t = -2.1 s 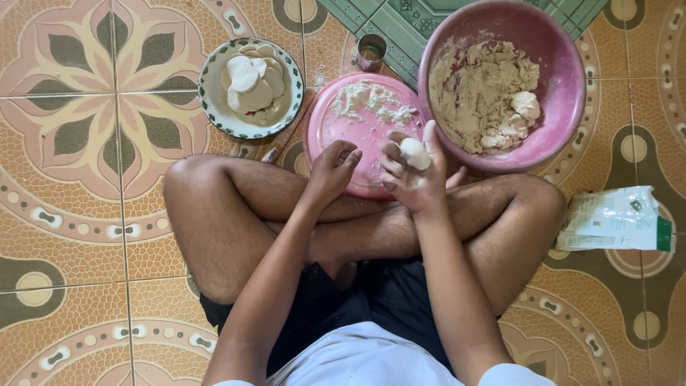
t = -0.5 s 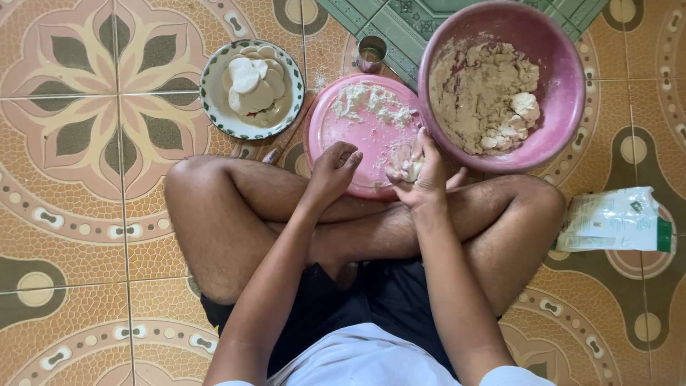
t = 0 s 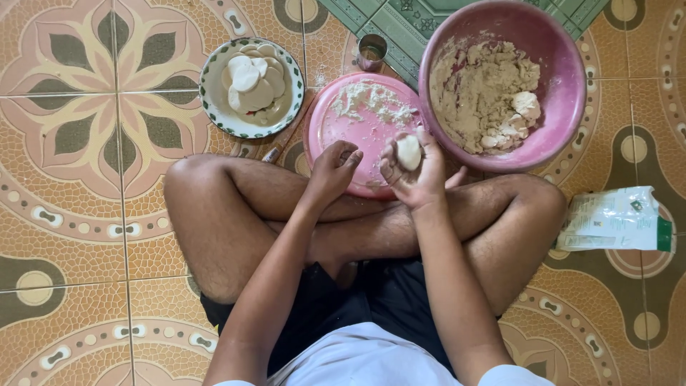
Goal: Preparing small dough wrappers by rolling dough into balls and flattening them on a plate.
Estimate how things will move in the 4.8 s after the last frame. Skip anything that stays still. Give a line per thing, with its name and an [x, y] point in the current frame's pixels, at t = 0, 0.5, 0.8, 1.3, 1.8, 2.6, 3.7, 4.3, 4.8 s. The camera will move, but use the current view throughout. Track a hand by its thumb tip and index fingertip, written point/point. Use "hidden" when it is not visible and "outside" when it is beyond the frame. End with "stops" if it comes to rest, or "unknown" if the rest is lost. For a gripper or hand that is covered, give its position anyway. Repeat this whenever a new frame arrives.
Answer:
small white dough ball: [409, 152] [412, 161] [399, 142] [411, 166] [397, 146] [409, 166] [409, 160] [410, 155] [404, 166]
right hand: [425, 127]/[403, 134] [425, 126]/[419, 150] [422, 126]/[404, 126] [441, 124]/[414, 151] [421, 130]/[406, 124] [435, 127]/[415, 155] [409, 139]/[408, 134] [450, 124]/[414, 131] [435, 127]/[404, 150]

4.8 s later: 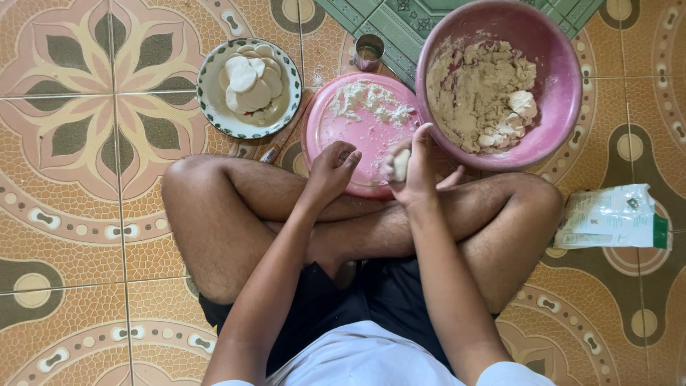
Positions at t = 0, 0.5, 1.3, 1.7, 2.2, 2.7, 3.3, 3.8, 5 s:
small white dough ball: [402, 165] [390, 144] [406, 163] [390, 141] [408, 167] [399, 152] [406, 171] [408, 144] [409, 157]
right hand: [432, 127]/[402, 149] [400, 130]/[387, 134] [436, 125]/[419, 160] [406, 125]/[387, 131] [435, 125]/[415, 156] [414, 123]/[380, 129] [430, 123]/[415, 157] [434, 121]/[396, 123] [435, 123]/[412, 142]

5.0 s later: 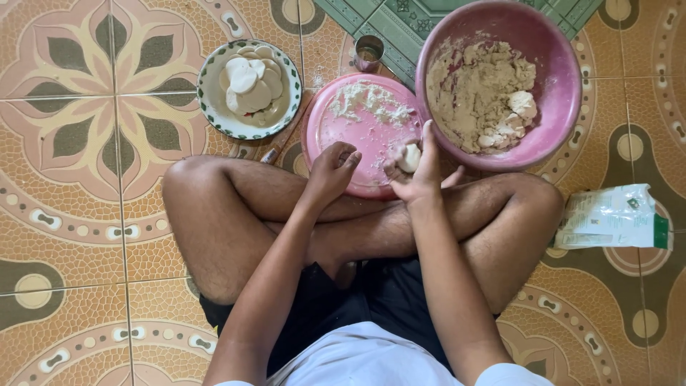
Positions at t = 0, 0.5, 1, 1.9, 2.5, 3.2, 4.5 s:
small white dough ball: [409, 158] [393, 145] [412, 167] [407, 165] [398, 146] [401, 147] [398, 171]
right hand: [435, 123]/[412, 143] [429, 123]/[397, 131] [447, 123]/[421, 148] [435, 124]/[405, 142] [417, 123]/[387, 137] [432, 129]/[398, 127] [415, 123]/[408, 161]

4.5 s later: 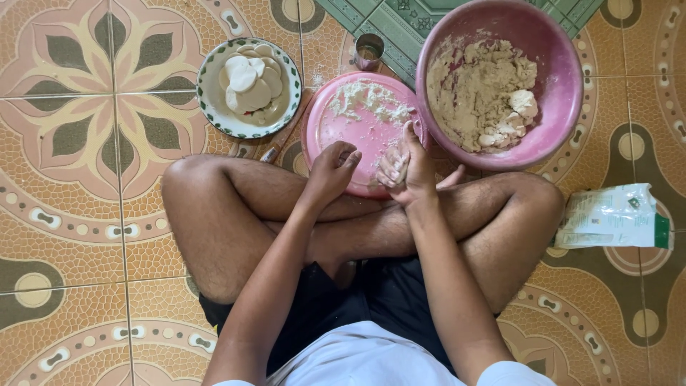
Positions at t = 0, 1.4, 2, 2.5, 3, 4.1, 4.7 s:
small white dough ball: [399, 170] [394, 143] [400, 166] [398, 148] [412, 170] [405, 165] [416, 162]
right hand: [416, 123]/[409, 161] [406, 125]/[386, 128] [412, 126]/[402, 154] [412, 126]/[392, 129] [441, 130]/[416, 153] [439, 128]/[406, 139] [444, 125]/[416, 145]

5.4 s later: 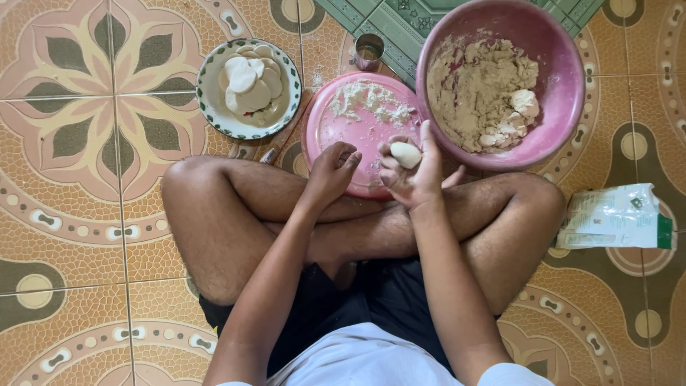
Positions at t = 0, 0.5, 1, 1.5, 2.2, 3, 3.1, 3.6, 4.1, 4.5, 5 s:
right hand: [431, 122]/[398, 137] [428, 124]/[412, 153] [436, 120]/[391, 134] [432, 125]/[405, 139] [431, 123]/[413, 150] [427, 122]/[393, 133] [424, 124]/[393, 137] [417, 124]/[399, 128] [435, 124]/[402, 143] [415, 130]/[402, 131] [433, 125]/[408, 154]

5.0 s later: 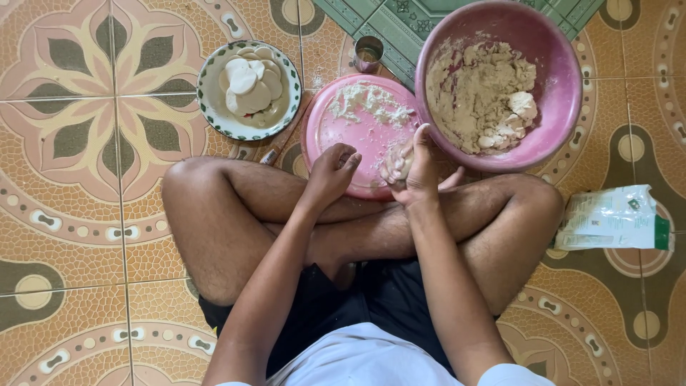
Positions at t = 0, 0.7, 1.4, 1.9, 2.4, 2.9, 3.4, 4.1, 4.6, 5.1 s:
small white dough ball: [404, 166] [399, 168] [376, 144] [374, 163] [378, 159] [382, 170] [379, 157] [381, 143] [381, 164] [378, 153]
left hand: [360, 158]/[356, 154] [360, 155]/[357, 152] [355, 153]/[356, 151] [352, 151]/[355, 152] [345, 152]/[349, 157] [348, 145]/[353, 148] [343, 150]/[348, 152] stops
right hand: [434, 126]/[408, 155] [429, 125]/[406, 150] [393, 125]/[374, 131] [386, 132]/[369, 145] [382, 132]/[375, 135] [398, 124]/[388, 160] [408, 121]/[381, 131] [400, 128]/[380, 147] [398, 124]/[377, 147] [400, 122]/[374, 133]

